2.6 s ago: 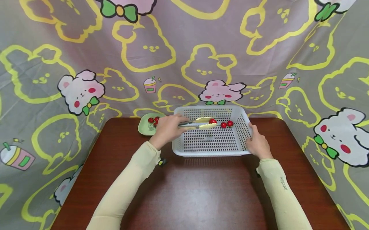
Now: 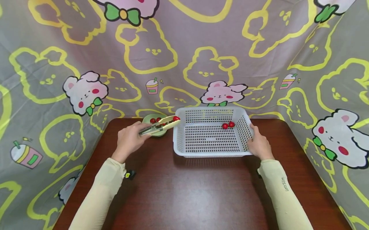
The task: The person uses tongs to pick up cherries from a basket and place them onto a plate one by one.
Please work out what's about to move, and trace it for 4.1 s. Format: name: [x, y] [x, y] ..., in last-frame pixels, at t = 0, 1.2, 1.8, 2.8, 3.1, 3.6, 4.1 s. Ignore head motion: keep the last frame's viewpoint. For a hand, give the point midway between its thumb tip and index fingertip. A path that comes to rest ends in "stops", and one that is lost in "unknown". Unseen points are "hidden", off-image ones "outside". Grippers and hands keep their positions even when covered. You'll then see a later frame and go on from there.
metal tongs with yellow tips: [159, 127] [138, 125] [137, 128] [139, 130] [139, 130] [139, 129] [148, 124]
red cherry tomato: [176, 119] [153, 116] [152, 120] [152, 123] [153, 124] hidden hidden
left hand: [151, 131] [131, 130] [130, 133] [131, 135] [131, 135] [131, 133] [142, 127]

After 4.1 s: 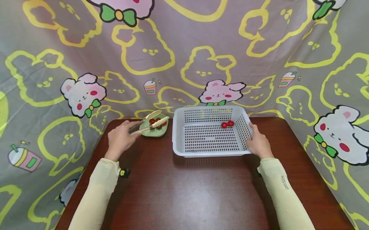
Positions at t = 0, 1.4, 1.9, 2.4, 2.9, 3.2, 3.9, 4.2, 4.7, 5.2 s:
metal tongs with yellow tips: [146, 125] [197, 121] [201, 123] [207, 124] [210, 125] [212, 126] [215, 127] stops
left hand: [140, 128] [189, 122] [194, 124] [198, 125] [201, 126] [204, 127] [208, 125] stops

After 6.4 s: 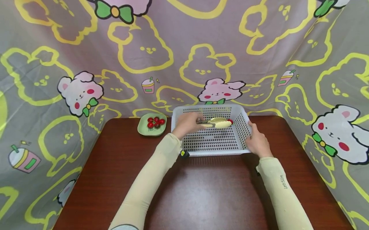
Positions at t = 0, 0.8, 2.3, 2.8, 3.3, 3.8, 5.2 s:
metal tongs with yellow tips: [212, 123] [205, 125] [167, 123] [146, 125] [143, 128] [142, 132] [148, 127]
red cherry tomato: [225, 123] [220, 124] [185, 116] [163, 116] hidden hidden [158, 130]
left hand: [205, 124] [196, 127] [157, 130] [139, 130] [134, 134] [134, 137] [140, 132]

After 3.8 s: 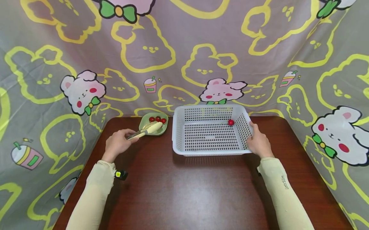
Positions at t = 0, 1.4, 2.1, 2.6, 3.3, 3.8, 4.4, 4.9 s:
metal tongs with yellow tips: [144, 131] [150, 126] [168, 122] [185, 121] [206, 121] [214, 123] [219, 124] [220, 125]
left hand: [136, 136] [141, 131] [161, 126] [176, 124] [199, 121] [209, 123] [213, 124] [214, 125]

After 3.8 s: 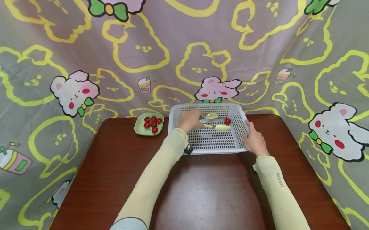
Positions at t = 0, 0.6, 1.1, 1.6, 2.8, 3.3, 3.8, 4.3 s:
metal tongs with yellow tips: [210, 122] [214, 123] [216, 124] [215, 123] [210, 116] [200, 116] [184, 122] [166, 123]
red cherry tomato: [227, 121] [227, 121] [225, 122] [227, 123] [227, 112] [218, 110] [202, 115] [186, 113]
left hand: [204, 122] [209, 123] [209, 124] [210, 123] [202, 119] [191, 120] [175, 126] [158, 129]

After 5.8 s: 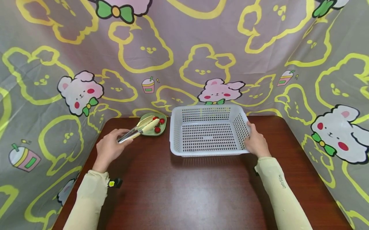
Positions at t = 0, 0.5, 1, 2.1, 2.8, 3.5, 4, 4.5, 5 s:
metal tongs with yellow tips: [138, 130] [135, 133] [134, 134] [135, 135] [137, 133] [135, 133] [137, 142] [139, 152] [141, 157]
red cherry tomato: [155, 119] [150, 123] [150, 126] [151, 128] stops
left hand: [130, 137] [127, 139] [126, 141] [126, 141] [128, 140] [127, 139] [127, 146] [130, 156] [133, 159]

